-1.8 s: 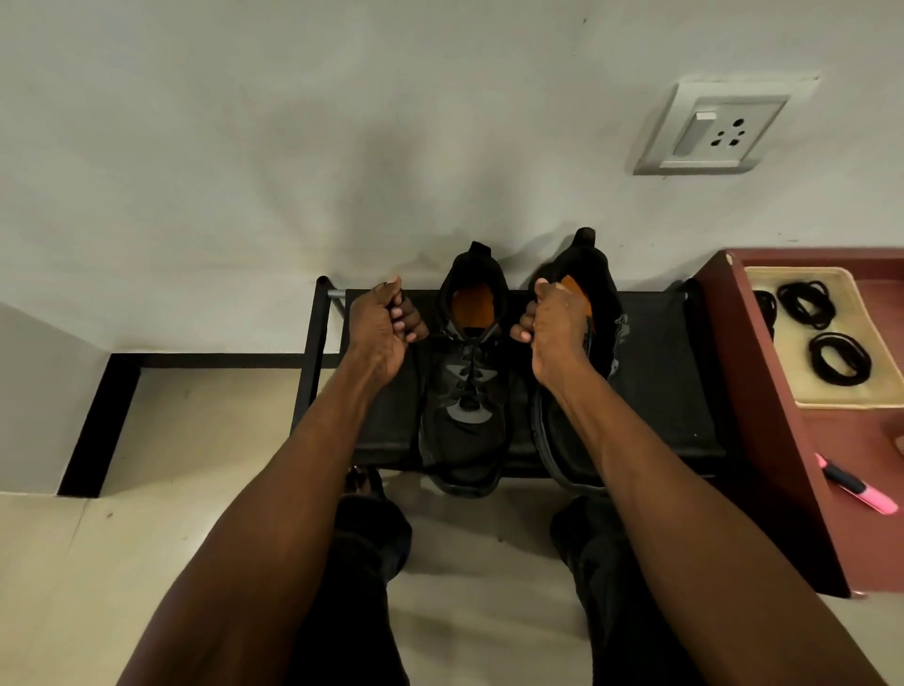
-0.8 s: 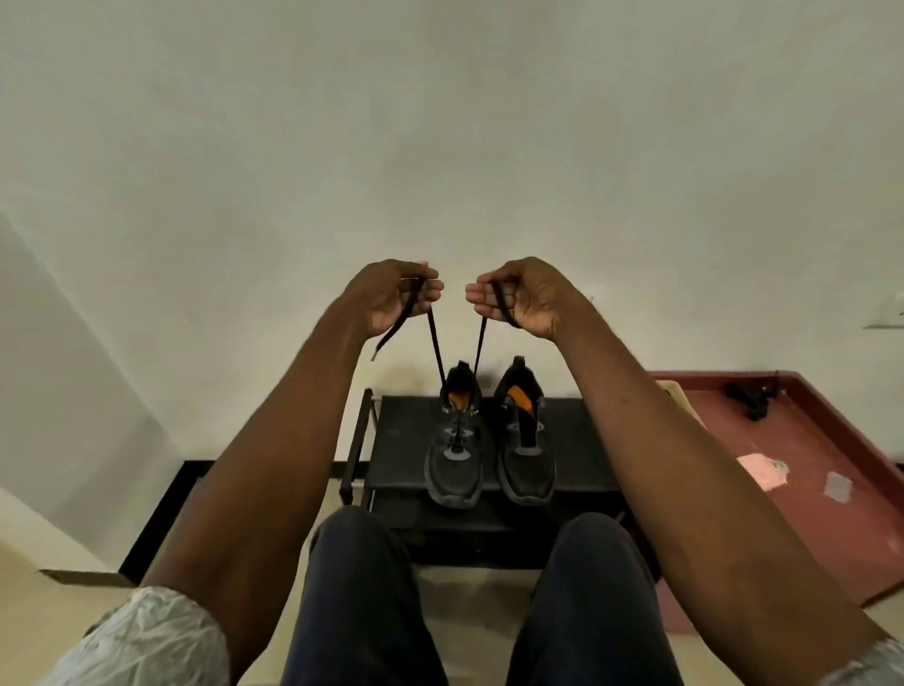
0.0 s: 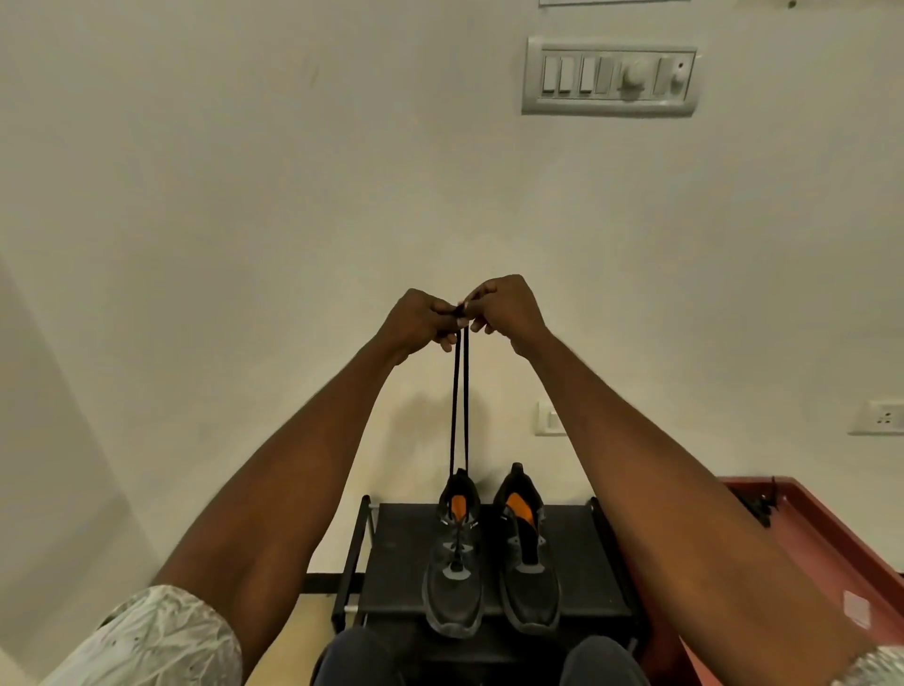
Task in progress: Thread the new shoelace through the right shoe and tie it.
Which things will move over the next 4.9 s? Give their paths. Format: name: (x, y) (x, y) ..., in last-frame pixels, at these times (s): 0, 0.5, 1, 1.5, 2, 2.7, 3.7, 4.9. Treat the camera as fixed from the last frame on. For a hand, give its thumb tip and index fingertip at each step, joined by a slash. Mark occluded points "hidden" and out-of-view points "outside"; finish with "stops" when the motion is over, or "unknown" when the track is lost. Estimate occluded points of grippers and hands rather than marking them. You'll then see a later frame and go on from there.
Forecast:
black shoelace: (460, 403) (453, 396) (451, 384) (443, 367) (455, 360) (459, 389) (459, 404) (460, 410)
left hand: (460, 326)/(462, 327) (455, 298)/(456, 306) (451, 299)/(456, 310) (441, 282)/(447, 290) (456, 281)/(462, 283) (474, 305)/(471, 315) (467, 346)/(466, 338) (470, 330)/(470, 340)
right hand: (468, 314)/(469, 315) (466, 430)/(471, 436) (434, 538)/(459, 549) (449, 538)/(464, 540) (448, 544)/(462, 548) (464, 360)/(453, 352) (468, 316)/(472, 320) (478, 329)/(470, 345)

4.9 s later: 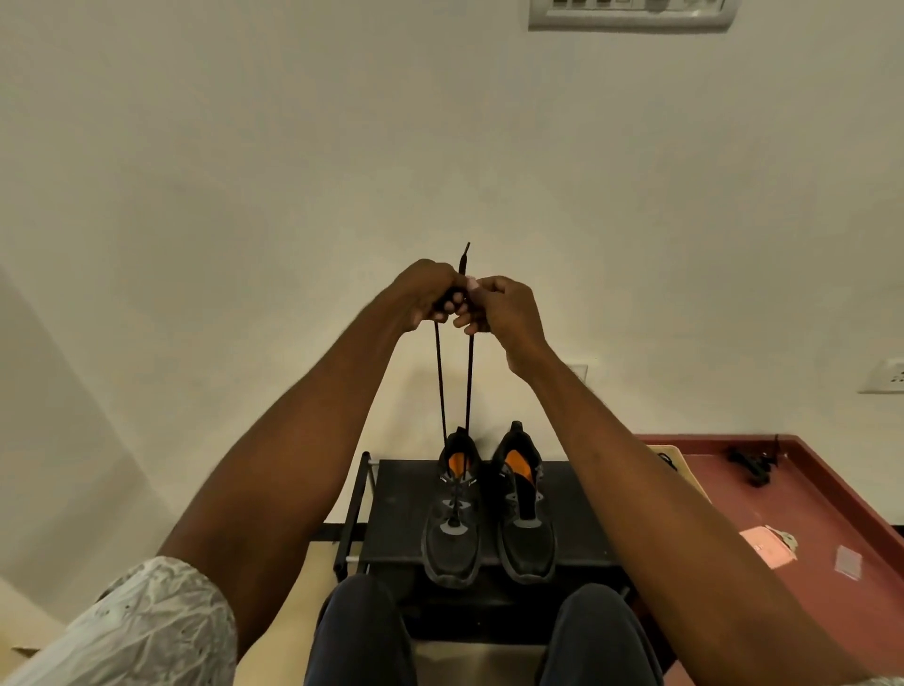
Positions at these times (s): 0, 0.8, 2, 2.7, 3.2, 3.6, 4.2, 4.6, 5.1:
black shoelace: (455, 371) (456, 382) (461, 482) (461, 485) stops
left hand: (466, 285)/(466, 296) (389, 320)/(404, 320) (442, 471)/(426, 437) (410, 479)/(404, 498) (428, 492)/(428, 472) (446, 478)/(443, 495) (433, 473)/(436, 480) (417, 447)/(418, 458) (424, 444)/(419, 458)
right hand: (474, 284)/(466, 301) (536, 343)/(539, 341) (482, 474)/(499, 469) (511, 483)/(522, 494) (476, 503)/(491, 496) (466, 488)/(469, 495) (474, 470)/(478, 482) (492, 452)/(492, 461) (489, 453)/(492, 456)

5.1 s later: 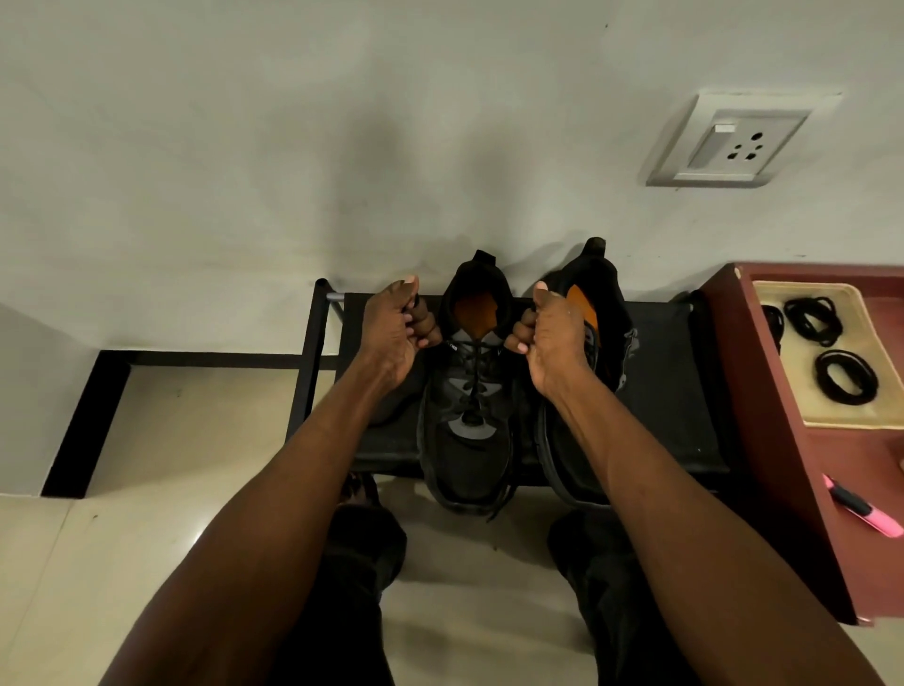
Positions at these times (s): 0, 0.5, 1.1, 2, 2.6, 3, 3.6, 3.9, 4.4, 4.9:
black shoelace: (472, 355) (472, 355) (475, 308) (478, 293) (491, 313) (473, 296) (472, 314) (476, 323) (475, 340) (468, 334)
left hand: (417, 281)/(407, 309) (407, 283)/(424, 305) (462, 287)/(473, 257) (465, 290)/(481, 296) (485, 303)/(497, 293) (480, 309)/(481, 288) (474, 301)/(466, 312) (468, 316)/(480, 311) (469, 320)/(487, 324) (463, 307)/(475, 310)
right hand: (534, 298)/(543, 308) (537, 290)/(524, 304) (504, 303)/(504, 267) (504, 302)/(494, 292) (492, 305)/(489, 294) (480, 311)/(485, 290) (478, 336)/(483, 329) (489, 329)/(472, 332) (493, 323)/(496, 319) (467, 335)/(471, 331)

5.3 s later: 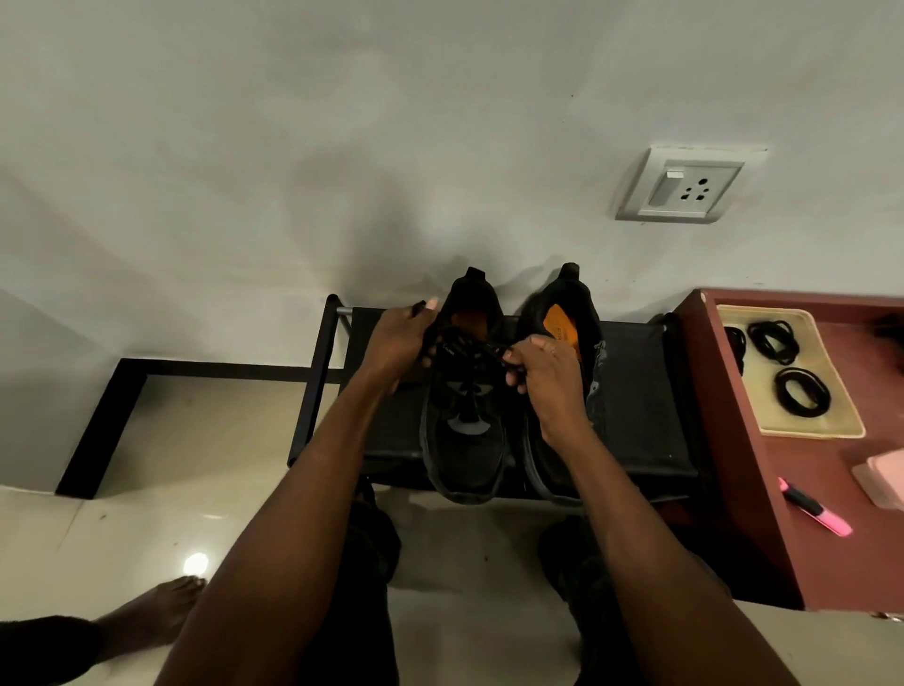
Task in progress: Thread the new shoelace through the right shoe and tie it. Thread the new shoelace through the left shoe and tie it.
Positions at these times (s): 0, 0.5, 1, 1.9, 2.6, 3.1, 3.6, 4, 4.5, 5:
black sneaker with orange insole: (466, 392) (466, 392) (466, 392) (465, 380) (418, 364) (379, 374) (379, 381) stops
black shoelace: (468, 352) (470, 359) (477, 362) (463, 362) (414, 348) (374, 358) (373, 367) stops
black shoelace: (734, 347) (734, 347) (734, 347) (734, 347) (734, 347) (734, 347) (734, 347) (734, 347) (731, 342) (761, 315)
left hand: (435, 301)/(439, 333) (416, 308)/(424, 332) (416, 320)/(426, 340) (505, 429)/(421, 384) (462, 408)/(385, 372) (421, 411)/(340, 377) (566, 396)/(562, 380) (740, 396)/(745, 385) (710, 362)/(713, 348) (695, 358)/(709, 344)
right hand: (512, 353)/(513, 374) (544, 405)/(552, 417) (545, 415)/(552, 430) (531, 407)/(516, 406) (514, 410)/(498, 409) (497, 432)/(482, 433) (626, 392)/(618, 378) (843, 417)/(810, 398) (733, 378)/(722, 370) (787, 345)/(768, 343)

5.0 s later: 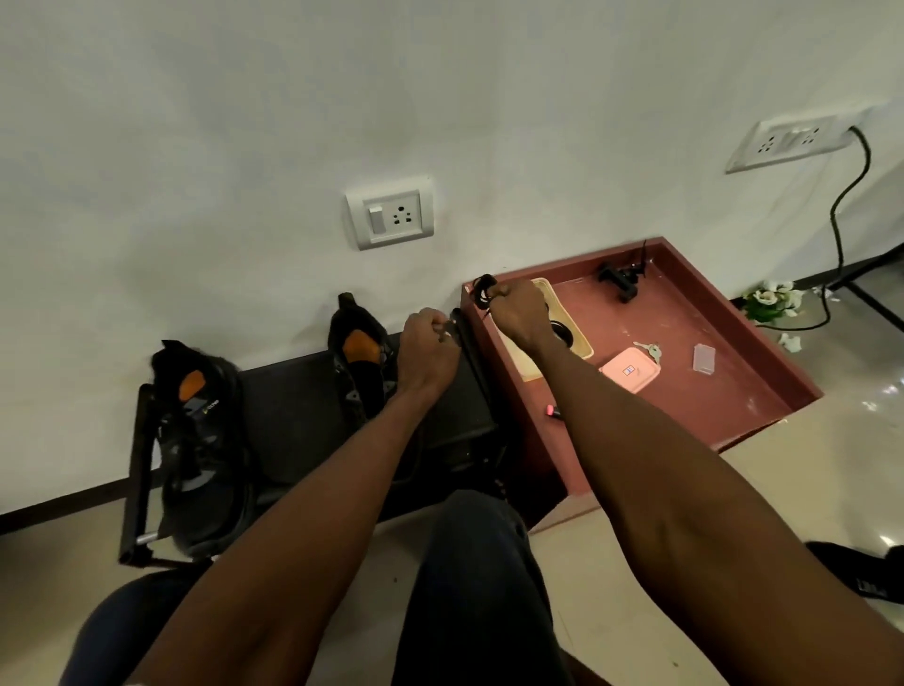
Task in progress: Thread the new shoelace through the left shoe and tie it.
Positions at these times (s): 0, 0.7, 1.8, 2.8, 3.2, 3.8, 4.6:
black sneaker with orange insole: (370, 382) (370, 382) (370, 382) (370, 382) (370, 382) (370, 394) (329, 408)
black shoelace: (483, 291) (308, 460) (346, 597) (373, 576) (366, 565) (369, 549) (355, 550)
left hand: (438, 337)/(445, 323) (292, 469)/(292, 470) (340, 508)/(347, 490) (340, 453)/(346, 461) (352, 444)/(341, 435) (392, 450)/(357, 448) (315, 430)/(316, 431)
right hand: (499, 307)/(493, 310) (322, 477)/(327, 472) (325, 488)/(336, 503) (345, 463)/(345, 443) (356, 458)/(358, 456) (413, 417)/(406, 419) (379, 423)/(364, 430)

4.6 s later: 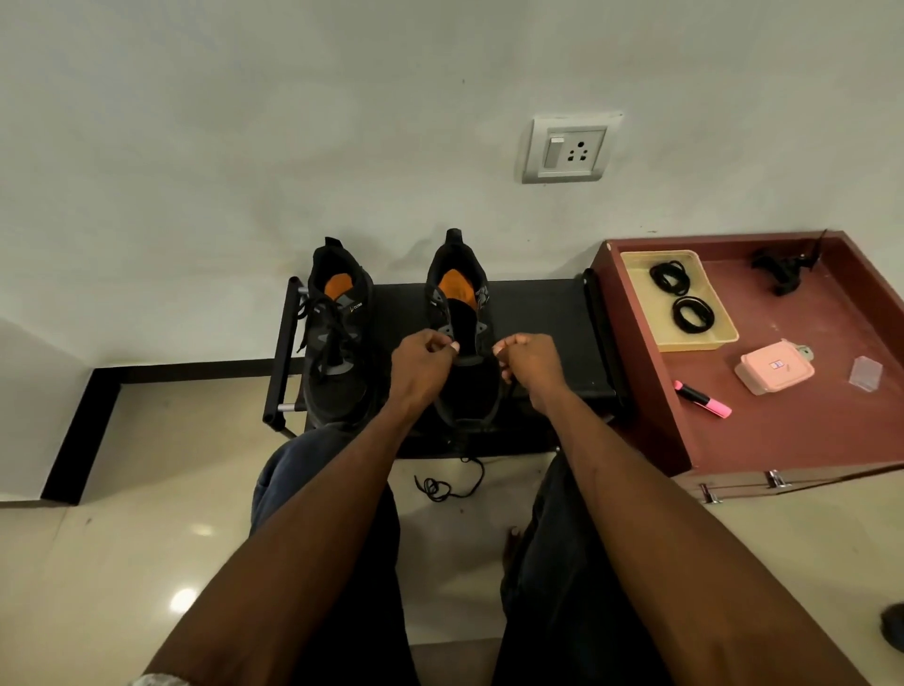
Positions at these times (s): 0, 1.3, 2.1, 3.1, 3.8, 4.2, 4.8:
black shoelace: (466, 464) (469, 463) (467, 460) (468, 456) (472, 456) (444, 460) (443, 457)
left hand: (453, 346)/(452, 348) (463, 344)/(473, 346) (458, 358)/(468, 340) (466, 353)/(480, 360) (432, 325)/(447, 325) (420, 530)/(417, 545) (465, 370)/(454, 373)
right hand: (508, 355)/(495, 357) (496, 350)/(491, 360) (491, 351)/(485, 362) (491, 345)/(482, 349) (475, 336)/(491, 346) (474, 334)/(492, 346) (488, 371)/(495, 379)

